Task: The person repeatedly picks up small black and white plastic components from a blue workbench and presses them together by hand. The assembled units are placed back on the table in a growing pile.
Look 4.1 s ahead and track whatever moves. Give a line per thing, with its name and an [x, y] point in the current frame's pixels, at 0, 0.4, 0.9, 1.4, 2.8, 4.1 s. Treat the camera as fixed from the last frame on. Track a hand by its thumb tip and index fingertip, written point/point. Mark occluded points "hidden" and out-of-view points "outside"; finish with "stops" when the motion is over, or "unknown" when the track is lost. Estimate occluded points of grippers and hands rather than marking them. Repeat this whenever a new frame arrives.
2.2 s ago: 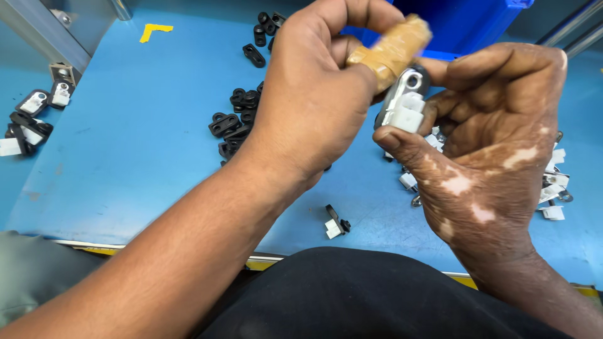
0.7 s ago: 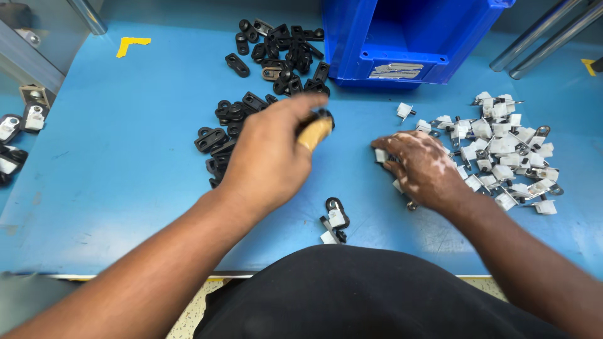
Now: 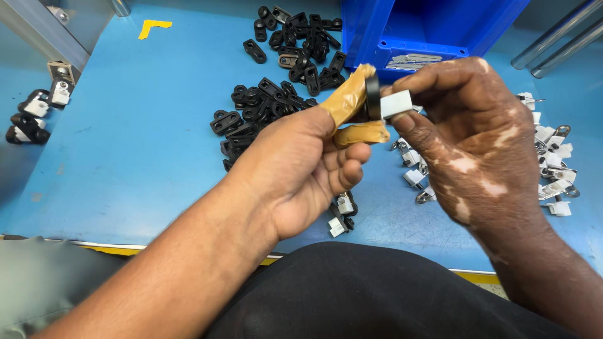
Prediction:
black oval rubber cover: [372, 97] [406, 107] [404, 51] [396, 103] [375, 113] [315, 225]
white plastic switch with metal tab: [397, 104] [414, 78] [437, 45] [439, 65] [406, 94] [306, 231]
left hand: [335, 115]/[364, 112] [399, 74]/[410, 33] [404, 50]/outside [379, 70]/[390, 22] [365, 74]/[367, 12] [350, 116]/[357, 92]
right hand: [398, 125]/[410, 89] [405, 91]/[411, 68] [427, 64]/[436, 26] [425, 85]/[487, 51] [386, 113]/[415, 77] [401, 157]/[418, 145]

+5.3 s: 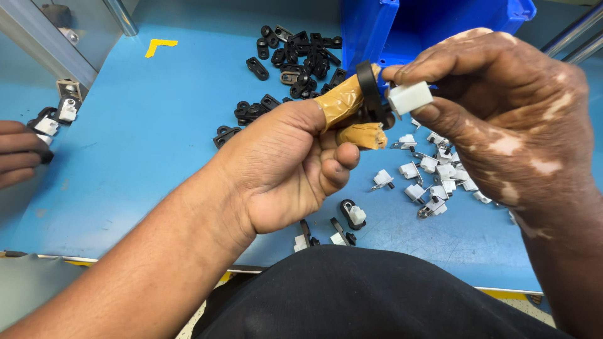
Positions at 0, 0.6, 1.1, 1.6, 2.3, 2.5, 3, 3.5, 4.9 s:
black oval rubber cover: [371, 92] [414, 96] [395, 82] [447, 51] [485, 97] [494, 108] [430, 100] [330, 219] hidden
white plastic switch with metal tab: [410, 97] [425, 54] [441, 33] [509, 27] [583, 85] [524, 114] [442, 112] [318, 221] hidden
black oval rubber cover: hidden hidden hidden hidden hidden hidden hidden [300, 119] [361, 104]
white plastic switch with metal tab: hidden hidden hidden hidden hidden hidden hidden [382, 179] [394, 120]
left hand: [337, 108]/[368, 117] [401, 84]/[421, 21] [407, 39]/outside [418, 50]/[426, 12] [495, 70]/[498, 4] [458, 76]/[461, 34] [385, 105]/[391, 43] [319, 127]/[309, 114] [337, 125]/[366, 132]
right hand: [417, 110]/[423, 84] [421, 48]/[420, 32] [411, 66]/[462, 26] [468, 71]/[489, 52] [527, 104]/[539, 80] [490, 126]/[516, 99] [413, 141]/[468, 102] [313, 234]/[313, 208] [396, 135]/[408, 105]

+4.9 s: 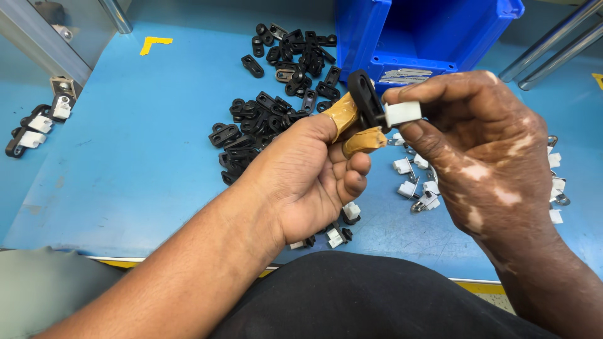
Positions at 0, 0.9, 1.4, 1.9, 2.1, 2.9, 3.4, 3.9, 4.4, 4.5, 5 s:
black oval rubber cover: [366, 99] [436, 98] [415, 116] [442, 91] [464, 88] [440, 88] [432, 103] [426, 115] hidden hidden hidden
white plastic switch with metal tab: [402, 113] [463, 58] [461, 77] [479, 65] [529, 43] [468, 92] [484, 112] [436, 123] [367, 206] [367, 197] hidden
left hand: [341, 121]/[370, 127] [429, 85]/[458, 47] [421, 92]/[413, 75] [413, 75]/[421, 31] [418, 78]/[415, 46] [433, 58]/[439, 21] [442, 105]/[447, 51] [387, 178]/[381, 130] [374, 249]/[381, 206] [369, 245]/[377, 205] [34, 90]/[13, 107]
right hand: [404, 129]/[416, 98] [464, 58]/[456, 46] [438, 98]/[476, 70] [467, 70]/[511, 49] [485, 60]/[517, 42] [463, 117]/[491, 76] [432, 131]/[521, 77] [415, 143]/[441, 117] [397, 210]/[390, 189] [406, 203]/[392, 179] [470, 181]/[476, 167]

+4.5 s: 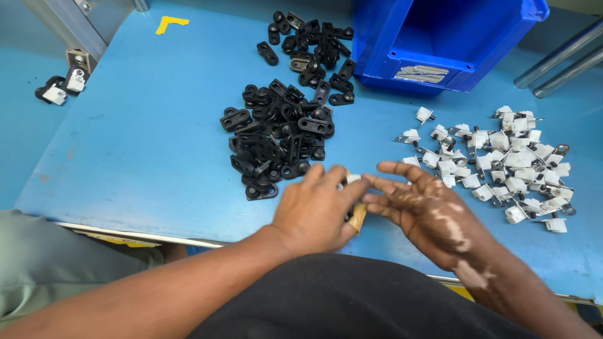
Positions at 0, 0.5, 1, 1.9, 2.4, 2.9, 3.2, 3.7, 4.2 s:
black oval rubber cover: hidden [323, 123] [361, 116] [470, 155] [418, 140] [470, 124] [462, 96] [468, 135] hidden
white plastic switch with metal tab: hidden [424, 160] [465, 147] [465, 129] [465, 116] [499, 99] [511, 85] [532, 100] outside
left hand: [350, 223]/[362, 187] [53, 58]/[33, 72] [368, 127]/[368, 103] [443, 140]/[451, 135] [417, 125]/[434, 112] [455, 121]/[470, 105] [489, 132]/[524, 63] [587, 75]/outside [554, 107]/[597, 34]
right hand: [387, 186]/[378, 165] [449, 172]/[457, 160] [461, 161]/[457, 145] [472, 149]/[478, 117] [476, 124]/[475, 100] [525, 124]/[531, 90] [532, 115]/[535, 78] [574, 130]/outside outside

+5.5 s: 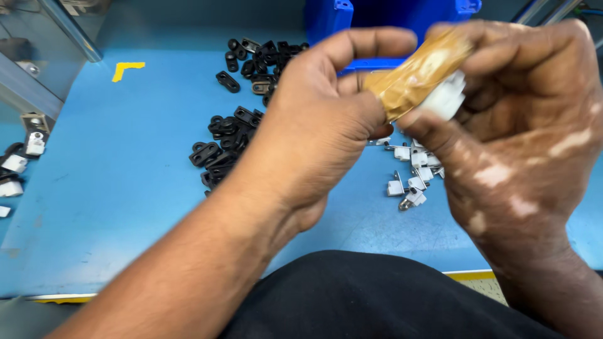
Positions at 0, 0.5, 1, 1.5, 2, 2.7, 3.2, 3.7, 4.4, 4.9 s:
black oval rubber cover: hidden [402, 107] [339, 220] stops
white plastic switch with metal tab: [443, 98] [417, 114] [340, 219] stops
bunch of black rubber covers: [261, 62] [261, 62] [277, 78] [266, 104] [265, 52] [282, 150] [281, 157] stops
small bunch of black rubber covers: hidden [231, 51] [231, 51] [231, 51] [231, 51] [231, 51] [223, 49] [276, 89] hidden hidden
black oval rubber cover: hidden hidden hidden hidden hidden hidden hidden hidden [325, 96] [364, 135]
white plastic switch with metal tab: hidden hidden hidden [389, 182] [389, 182] [389, 182] [389, 182] [391, 180] [437, 172] [412, 135]
left hand: [402, 89]/[424, 22] [352, 125]/[360, 104] [319, 109]/[304, 89] [282, 127]/[279, 100] [300, 54]/[288, 19] [296, 134]/[294, 112] [250, 24]/[230, 14] [280, 95]/[285, 94] [326, 98]/[330, 93] [346, 124]/[363, 121]
right hand: [412, 118]/[480, 72] [402, 152]/[438, 118] [356, 236]/[356, 212] [397, 211]/[395, 198] [401, 172]/[400, 168] [409, 182]/[411, 180] [396, 177]/[401, 167] [378, 182]/[381, 150] [441, 167]/[438, 153] [406, 150]/[396, 127]

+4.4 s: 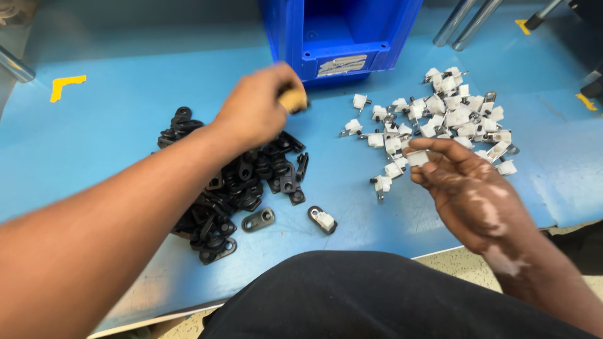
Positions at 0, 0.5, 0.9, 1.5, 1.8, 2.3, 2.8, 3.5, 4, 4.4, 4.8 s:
black oval rubber cover: [294, 98] [339, 144] [351, 111] [395, 99] [420, 141] [454, 103] hidden hidden [447, 112] [373, 177] [362, 217]
white plastic switch with metal tab: [417, 158] [388, 127] [381, 113] [417, 65] [444, 81] [477, 67] [496, 93] [426, 134] [446, 119] [372, 192] [354, 223]
left hand: [295, 100]/[298, 93] [319, 132]/[337, 126] [330, 120]/[365, 114] [369, 117]/[381, 55] [401, 96]/[405, 58] [402, 89]/[408, 45] [414, 104]/[418, 50] [397, 104]/[395, 55] [380, 119]/[384, 60] [325, 139]/[324, 118] [309, 161]/[310, 148]
right hand: [422, 159]/[417, 144] [385, 153]/[371, 128] [390, 131]/[390, 102] [411, 89]/[412, 51] [425, 114]/[460, 59] [447, 88]/[487, 57] [458, 98]/[464, 86] [413, 163]/[451, 103] [406, 159]/[459, 102] [360, 203]/[373, 174] [390, 193]/[396, 176]

